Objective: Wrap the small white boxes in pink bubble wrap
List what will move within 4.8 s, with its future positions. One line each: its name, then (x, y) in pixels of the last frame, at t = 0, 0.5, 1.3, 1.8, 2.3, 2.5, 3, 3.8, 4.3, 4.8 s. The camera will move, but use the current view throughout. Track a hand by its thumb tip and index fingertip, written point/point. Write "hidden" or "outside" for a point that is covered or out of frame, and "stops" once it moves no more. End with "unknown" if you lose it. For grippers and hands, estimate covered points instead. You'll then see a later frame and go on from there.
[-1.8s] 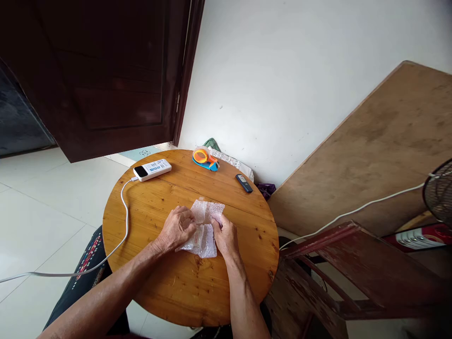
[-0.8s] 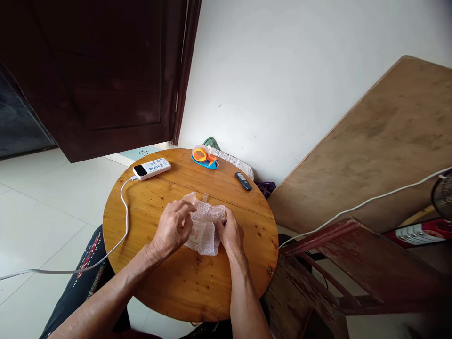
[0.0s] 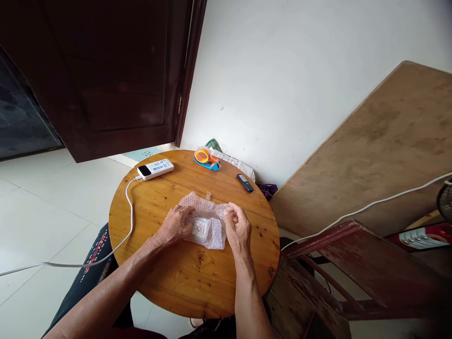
pink bubble wrap sheet: (205, 220) (204, 230) (200, 241) (200, 228) (200, 231) (200, 230) (197, 232) (195, 231) (203, 218) (201, 215)
small white box with red logo: (200, 228) (200, 228) (229, 226) (244, 231) (245, 231) (244, 232) (201, 222) stops
left hand: (186, 224)/(196, 211) (190, 221)/(191, 222) (185, 254)/(191, 238) (202, 250)/(201, 227) (185, 245)/(187, 228) (185, 248)/(187, 228) (186, 251)/(190, 228) (171, 262)/(183, 250) (183, 225)/(186, 227) (195, 215)/(192, 212)
right hand: (226, 211)/(225, 205) (205, 276)/(198, 274) (227, 232)/(233, 219) (245, 235)/(257, 224) (242, 236)/(253, 223) (241, 236)/(248, 225) (205, 230)/(207, 210) (207, 233)/(208, 213) (221, 230)/(220, 213) (213, 219)/(209, 212)

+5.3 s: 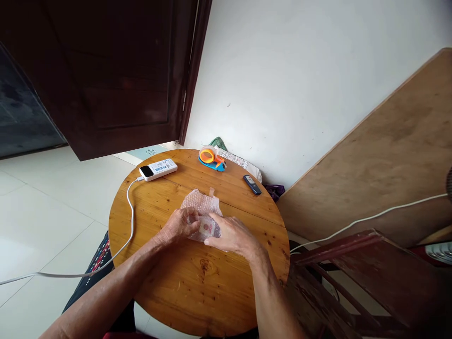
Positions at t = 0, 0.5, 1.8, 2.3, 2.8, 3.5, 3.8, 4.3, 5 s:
pink bubble wrap sheet: (202, 216) (207, 227) (196, 223) (198, 224) (214, 231) (216, 232) (211, 228) (210, 223) (207, 231)
left hand: (197, 223)/(198, 223) (198, 227)/(196, 226) (172, 228)/(171, 224) (185, 232)/(183, 232) (197, 246)/(199, 251) (203, 243)/(208, 242) (203, 243)/(207, 245) (202, 242)/(208, 224) (202, 243)/(205, 211)
right hand: (207, 239)/(205, 221) (216, 233)/(213, 237) (204, 248)/(196, 235) (203, 249)/(195, 237) (215, 249)/(215, 227) (223, 240)/(225, 226) (217, 232)/(215, 225) (212, 245)/(206, 227) (220, 231)/(204, 205)

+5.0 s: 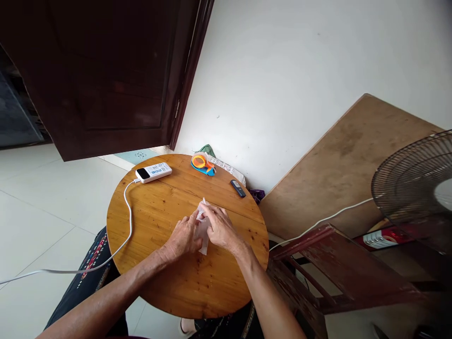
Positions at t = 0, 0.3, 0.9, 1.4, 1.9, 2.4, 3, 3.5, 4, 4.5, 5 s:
pink bubble wrap sheet: (202, 228) (205, 227) (206, 226) (205, 224) (206, 224) (200, 236) (197, 243) (199, 239) stops
left hand: (197, 240)/(200, 211) (199, 243)/(203, 212) (198, 242)/(209, 229) (197, 244)/(212, 231) (199, 243)/(210, 231) (196, 236)/(196, 220) (189, 244)/(204, 230) (203, 239)/(201, 235) (204, 244)/(204, 235) (199, 249)/(207, 232) (203, 247)/(207, 233)
right hand: (214, 228)/(199, 205) (218, 216)/(205, 206) (213, 213)/(215, 209) (206, 212)/(209, 211) (208, 210)/(213, 213) (206, 230)/(204, 232) (200, 250)/(198, 240) (202, 232)/(201, 235) (212, 226)/(202, 219) (208, 215)/(207, 217) (210, 223)/(207, 212)

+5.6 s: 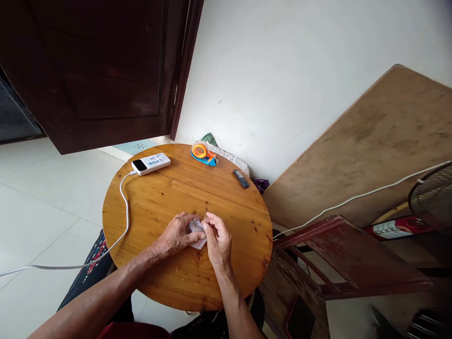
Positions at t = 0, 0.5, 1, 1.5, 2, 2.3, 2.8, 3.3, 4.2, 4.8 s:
pink bubble wrap sheet: (197, 233) (195, 230) (197, 226) (196, 225) stops
left hand: (204, 233)/(201, 220) (196, 235)/(201, 221) (194, 224)/(195, 208) (194, 218)/(196, 209) (191, 218)/(197, 209) (191, 220)/(199, 215) stops
right hand: (206, 222)/(206, 214) (204, 220)/(205, 210) (205, 219)/(205, 209) (205, 222)/(197, 214) (204, 234)/(193, 221) (205, 235)/(196, 219) (207, 233)/(201, 215) (204, 232)/(198, 217) (209, 231)/(202, 215) (207, 232)/(198, 217)

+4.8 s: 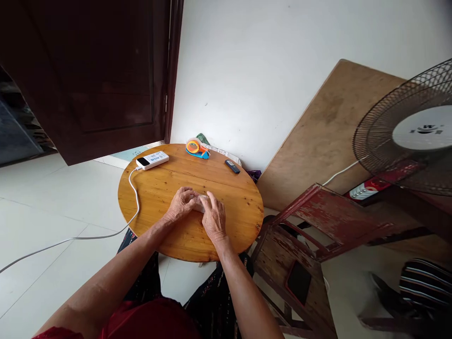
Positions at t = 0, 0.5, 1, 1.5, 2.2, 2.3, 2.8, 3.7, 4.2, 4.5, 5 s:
left hand: (195, 199)/(198, 195) (188, 195)/(190, 191) (195, 202)/(197, 197) (197, 205)/(200, 199) (197, 203)/(199, 199) (197, 203)/(199, 199) (195, 203)/(198, 198) (196, 204)/(196, 197) (197, 204)/(197, 198) (197, 205)/(197, 198) (198, 202)/(194, 202)
right hand: (209, 208)/(200, 198) (216, 206)/(216, 197) (207, 196)/(206, 190) (212, 192)/(210, 191) (206, 188)/(204, 192) (206, 191)/(203, 194) (205, 200)/(199, 199) (205, 188)/(203, 191) (209, 193)/(207, 189) (200, 189)/(201, 193) (207, 177)/(208, 179)

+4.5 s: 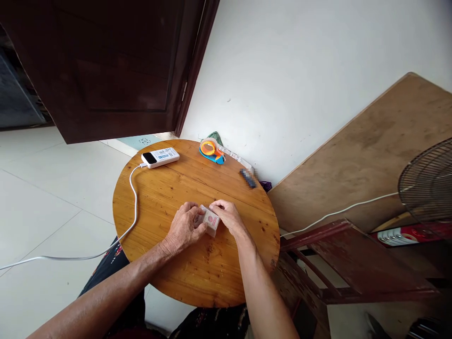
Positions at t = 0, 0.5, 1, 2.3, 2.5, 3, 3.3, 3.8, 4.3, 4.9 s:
pink bubble wrap sheet: (209, 219) (214, 215) (215, 216) (214, 215) (216, 218) (212, 236) (209, 231) (209, 227) stops
small white box with red logo: (210, 219) hidden hidden (215, 226) (215, 226) (215, 226) (214, 226) (258, 231) stops
left hand: (203, 223)/(203, 214) (205, 223)/(201, 222) (206, 219)/(206, 212) (189, 206)/(190, 199) (204, 213)/(206, 204) (199, 234)/(199, 229) (207, 249)/(208, 211) (212, 252)/(211, 214) (213, 253)/(210, 215) (199, 254)/(201, 235)
right hand: (209, 204)/(209, 208) (221, 192)/(221, 195) (241, 189)/(240, 186) (239, 221)/(230, 219) (233, 238)/(227, 238) (232, 271)/(224, 274) (216, 235)/(216, 218) (259, 235)/(267, 224) (218, 227)/(216, 214) (252, 232)/(261, 219)

